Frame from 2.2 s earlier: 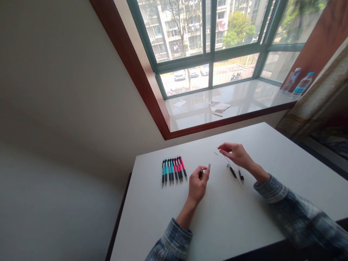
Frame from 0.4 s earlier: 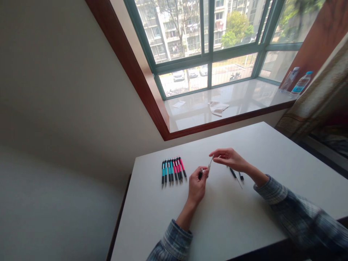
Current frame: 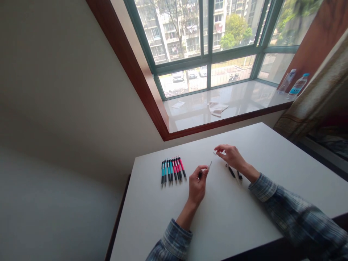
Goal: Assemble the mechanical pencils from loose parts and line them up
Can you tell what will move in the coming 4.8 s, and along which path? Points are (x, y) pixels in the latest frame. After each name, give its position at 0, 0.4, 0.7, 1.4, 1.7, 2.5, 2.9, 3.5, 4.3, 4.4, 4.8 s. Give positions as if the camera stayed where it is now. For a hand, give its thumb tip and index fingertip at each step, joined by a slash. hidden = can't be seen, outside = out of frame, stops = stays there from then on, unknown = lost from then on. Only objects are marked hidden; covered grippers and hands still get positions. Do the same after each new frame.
clear pen barrel with black clip: (208, 169) (210, 170) (209, 169) (210, 169) (211, 169) (211, 170) (212, 169) (212, 169) (214, 173) (218, 176) (220, 178)
black pen grip with tip: (200, 174) (203, 175) (201, 174) (202, 175) (202, 174) (202, 175) (202, 175) (202, 175) (205, 175) (207, 177) (210, 177)
thin pen refill: (210, 165) (213, 162) (210, 160) (212, 160) (212, 160) (214, 161) (215, 161) (214, 161) (214, 163) (220, 166) (225, 167)
left hand: (208, 169)/(209, 170) (211, 170)/(212, 172) (210, 169)/(211, 173) (210, 170)/(211, 173) (211, 170)/(211, 173) (212, 171)/(211, 174) (212, 171)/(211, 173) (212, 171)/(211, 174) (215, 173)/(215, 176) (218, 175)/(218, 180) (222, 179)/(221, 183)
right hand: (218, 152)/(215, 151) (216, 152)/(212, 151) (218, 151)/(212, 149) (218, 150)/(215, 145) (218, 151)/(217, 144) (221, 149)/(224, 146) (220, 152)/(223, 147) (219, 154)/(221, 149) (214, 158)/(211, 159) (213, 167)/(210, 167) (211, 174)/(209, 174)

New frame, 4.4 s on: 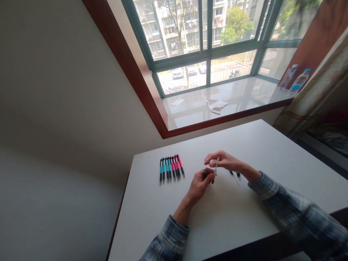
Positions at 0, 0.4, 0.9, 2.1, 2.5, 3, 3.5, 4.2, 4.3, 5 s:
black pen grip with tip: (204, 175) (206, 175) (222, 144) (216, 153) (214, 158) stops
right hand: (210, 165)/(207, 165) (208, 172)/(206, 172) (226, 138)/(224, 137) (219, 147)/(216, 145) (216, 154)/(212, 150) (214, 155)/(214, 154) (213, 159)/(215, 157) (212, 158)/(207, 158) (212, 159)/(210, 160) (213, 157)/(209, 157)

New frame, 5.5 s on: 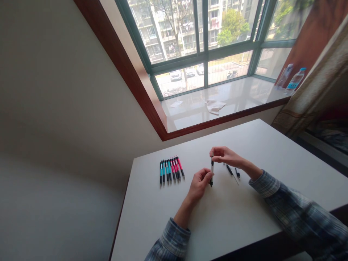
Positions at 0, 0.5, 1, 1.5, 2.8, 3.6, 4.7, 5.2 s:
clear pen barrel with black clip: (212, 170) (212, 171) (213, 173) (215, 174) (211, 169) (205, 160) (185, 161) (178, 165)
black pen grip with tip: (212, 159) (212, 160) (211, 161) (213, 161) (212, 154) (214, 152) (193, 168) (184, 173)
left hand: (213, 172)/(213, 177) (214, 173)/(216, 177) (216, 175)/(218, 179) (216, 175)/(218, 179) (211, 171)/(216, 171) (197, 167)/(200, 161) (163, 168)/(161, 164) (166, 169)/(166, 165)
right hand: (212, 159)/(210, 159) (213, 161)/(209, 162) (211, 163)/(210, 163) (213, 165)/(210, 164) (209, 156)/(211, 160) (211, 150)/(213, 156) (192, 171)/(191, 169) (183, 175)/(182, 173)

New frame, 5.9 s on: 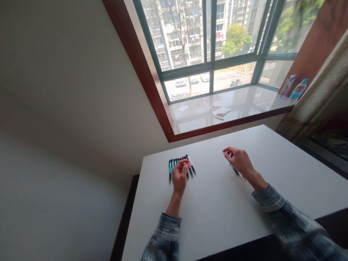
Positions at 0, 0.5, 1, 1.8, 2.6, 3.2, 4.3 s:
clear pen barrel with black clip: (244, 173) (244, 173) (234, 169) (219, 163) (212, 165) hidden (212, 169)
black pen grip with tip: (236, 171) (236, 171) (236, 171) (236, 171) (236, 171) (236, 171) (221, 166)
right hand: (225, 153)/(224, 153) (243, 159)/(242, 159) (241, 161)/(241, 160) (226, 161)/(225, 157) (234, 158)/(234, 159) (233, 159)/(233, 160) (224, 166)/(224, 168)

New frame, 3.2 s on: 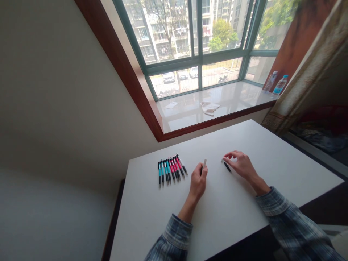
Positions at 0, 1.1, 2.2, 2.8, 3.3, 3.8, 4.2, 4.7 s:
black pen grip with tip: (227, 167) (213, 167) (208, 169) (210, 170) (211, 172) (211, 172) stops
right hand: (224, 158)/(225, 158) (216, 167)/(216, 169) (216, 155)/(213, 155) (211, 163)/(209, 159) (210, 164)/(208, 162) (210, 165)/(210, 166) (211, 165)/(209, 166) (211, 167)/(212, 169)

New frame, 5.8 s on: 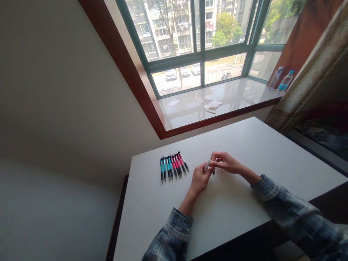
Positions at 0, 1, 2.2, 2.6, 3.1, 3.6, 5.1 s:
thin pen refill: (234, 168) (234, 168) (234, 168) (234, 168) (234, 168) (236, 159) (212, 147)
right hand: (210, 164)/(215, 165) (231, 156)/(229, 156) (216, 157)/(214, 155) (213, 162)/(210, 160) (230, 161)/(228, 157) (241, 161)/(238, 158) (211, 151)/(211, 150)

